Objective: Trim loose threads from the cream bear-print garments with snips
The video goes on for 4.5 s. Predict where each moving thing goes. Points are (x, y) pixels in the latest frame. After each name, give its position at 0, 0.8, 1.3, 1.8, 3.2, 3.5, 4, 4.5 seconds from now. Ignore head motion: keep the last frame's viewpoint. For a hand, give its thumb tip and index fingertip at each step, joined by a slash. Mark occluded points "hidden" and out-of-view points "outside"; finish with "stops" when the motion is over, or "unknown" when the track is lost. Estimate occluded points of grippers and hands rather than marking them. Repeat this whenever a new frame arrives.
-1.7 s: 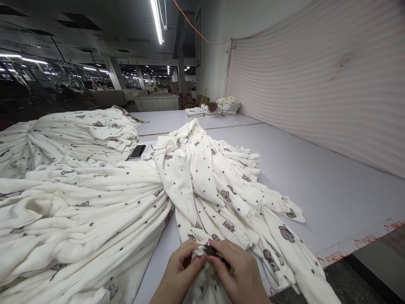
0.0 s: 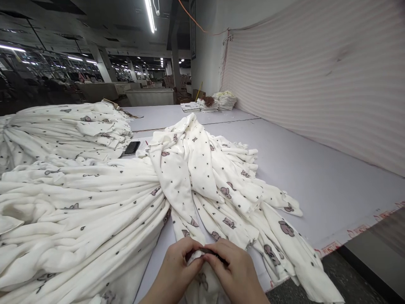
black thread snips: (214, 254) (233, 256) (245, 258) (258, 274) (249, 235) (243, 248) (240, 248) (235, 249)
cream bear-print garment: (193, 243) (215, 256) (218, 242) (229, 237) (221, 221) (215, 224) stops
left hand: (204, 256)/(206, 254) (217, 251)/(219, 247) (227, 266)/(226, 258) (225, 257)/(237, 265) (220, 244)/(228, 225) (205, 232)/(211, 228) (207, 241)/(211, 245) (207, 240)/(208, 251)
right hand: (209, 252)/(202, 250) (225, 251)/(217, 249) (231, 254)/(233, 261) (250, 274)/(242, 264) (242, 227)/(239, 237) (239, 246)/(234, 234) (231, 243)/(233, 247) (229, 251)/(227, 244)

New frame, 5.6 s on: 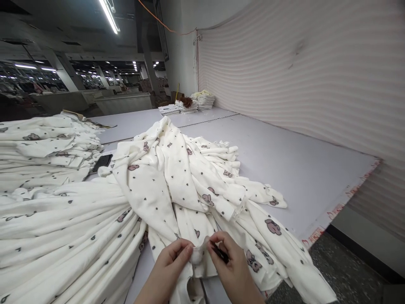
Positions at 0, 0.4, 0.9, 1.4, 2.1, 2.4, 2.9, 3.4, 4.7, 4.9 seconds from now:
black thread snips: (220, 253) (211, 245) (206, 252) (218, 264) (227, 244) (238, 236) (213, 242) (208, 244) (213, 237) (204, 237)
cream bear-print garment: (192, 241) (184, 239) (180, 243) (162, 232) (193, 228) (194, 228) (181, 223) (179, 217) (175, 217) (174, 216)
left hand: (195, 243)/(197, 255) (197, 253)/(198, 249) (192, 246)/(193, 245) (159, 219)/(158, 216) (201, 253)/(201, 246) (180, 248)/(181, 254) (183, 245)/(184, 249) (189, 228)/(193, 228) (191, 233)/(197, 231) (185, 229)/(189, 227)
right hand: (208, 247)/(207, 244) (200, 239)/(199, 251) (200, 255)/(194, 245) (216, 268)/(210, 247) (221, 227)/(223, 245) (230, 232)/(230, 229) (206, 239)/(204, 240) (200, 244)/(199, 235) (201, 236)/(200, 231) (196, 237)/(190, 232)

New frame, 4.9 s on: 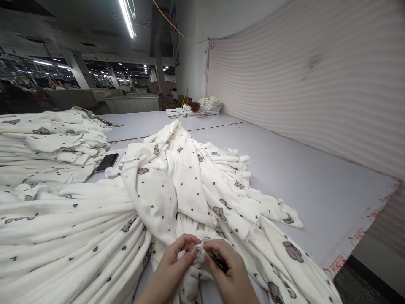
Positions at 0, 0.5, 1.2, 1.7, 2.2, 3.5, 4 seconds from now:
black thread snips: (218, 259) (215, 254) (220, 245) (243, 238) (267, 231) outside (277, 281)
cream bear-print garment: (196, 239) (196, 237) (197, 237) (199, 260) (200, 288) stops
cream bear-print garment: (204, 186) (204, 186) (204, 186) (209, 197) (216, 212) (230, 229) (227, 231)
left hand: (197, 247)/(200, 244) (202, 251)/(204, 252) (195, 246)/(198, 243) unknown
right hand: (209, 259)/(203, 252) (209, 249)/(205, 249) (208, 241)/(206, 236) unknown

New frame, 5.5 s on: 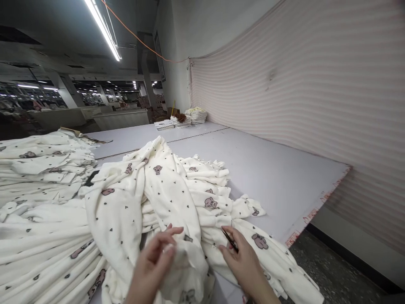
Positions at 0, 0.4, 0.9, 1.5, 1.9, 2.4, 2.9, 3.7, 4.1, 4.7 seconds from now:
black thread snips: (230, 241) (231, 222) (234, 240) (238, 249) (222, 243) (219, 246) (230, 208) (231, 230) (223, 245) (221, 229)
cream bear-print garment: (176, 213) (183, 203) (187, 202) (184, 200) (180, 199) (178, 198) (188, 193) (191, 193) (181, 198) (176, 201)
left hand: (174, 241)/(174, 245) (218, 242)/(223, 236) (199, 246)/(204, 253) (205, 244)/(205, 248) (209, 239)/(209, 237) (208, 237)/(207, 240) (200, 215)/(201, 219) (203, 237)/(204, 235) (198, 239)/(204, 235) (203, 236)/(206, 243)
right hand: (222, 244)/(218, 232) (232, 224)/(227, 222) (227, 237)/(226, 235) (227, 246)/(223, 240) (211, 232)/(208, 236) (210, 245)/(207, 241) (228, 211)/(224, 203) (223, 227)/(223, 234) (220, 247)/(213, 239) (215, 228)/(214, 231)

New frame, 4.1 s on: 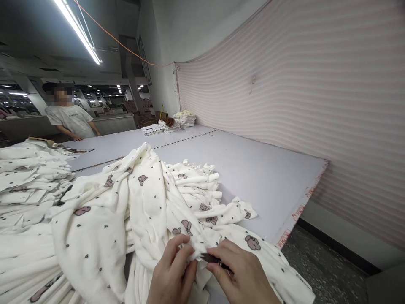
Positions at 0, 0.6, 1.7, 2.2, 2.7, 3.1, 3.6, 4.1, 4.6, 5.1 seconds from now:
black thread snips: (215, 260) (212, 241) (206, 259) (220, 253) (307, 277) (295, 283) outside outside outside outside
cream bear-print garment: (159, 220) (157, 222) (153, 225) (157, 237) (145, 245) (137, 250) stops
cream bear-print garment: (263, 253) (263, 253) (263, 253) (263, 253) (247, 277) (247, 285) (265, 293) (260, 288) (261, 293) (251, 291)
left hand: (187, 256)/(194, 252) (193, 253)/(196, 260) (189, 252)/(190, 254) (160, 268)/(161, 266) unknown
right hand: (212, 263)/(204, 254) (206, 241)/(205, 245) (194, 258)/(190, 255) (214, 251)/(211, 263) (291, 270)/(281, 270) (283, 272)/(263, 274) outside outside outside outside

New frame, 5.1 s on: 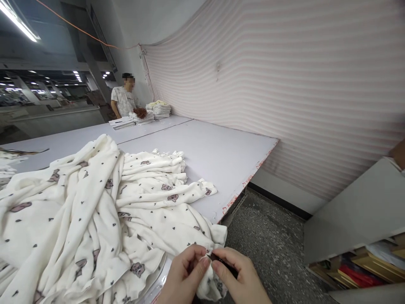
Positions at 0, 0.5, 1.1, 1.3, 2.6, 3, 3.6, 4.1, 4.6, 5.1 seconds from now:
black thread snips: (223, 262) (215, 259) (219, 250) (221, 247) (202, 255) (201, 256) (202, 253) (201, 248) (194, 249) (197, 243)
cream bear-print garment: (184, 232) (182, 231) (177, 229) (178, 231) (175, 233) (174, 233) stops
left hand: (208, 257)/(208, 258) (209, 261)/(206, 266) (171, 255)/(173, 245) (194, 276)/(196, 256) (174, 258)/(176, 267) (173, 259)/(176, 267) (175, 258)/(175, 269) (177, 242)/(180, 239) (178, 242)/(180, 239) (183, 244)/(185, 249)
right hand: (213, 260)/(209, 255) (208, 260)/(205, 264) (218, 252)/(212, 250) (215, 244)/(215, 251) (196, 257)/(190, 250) (197, 258)/(191, 251) (195, 255)/(190, 252) (192, 242)/(191, 242) (187, 248)/(184, 238) (190, 239)/(188, 245)

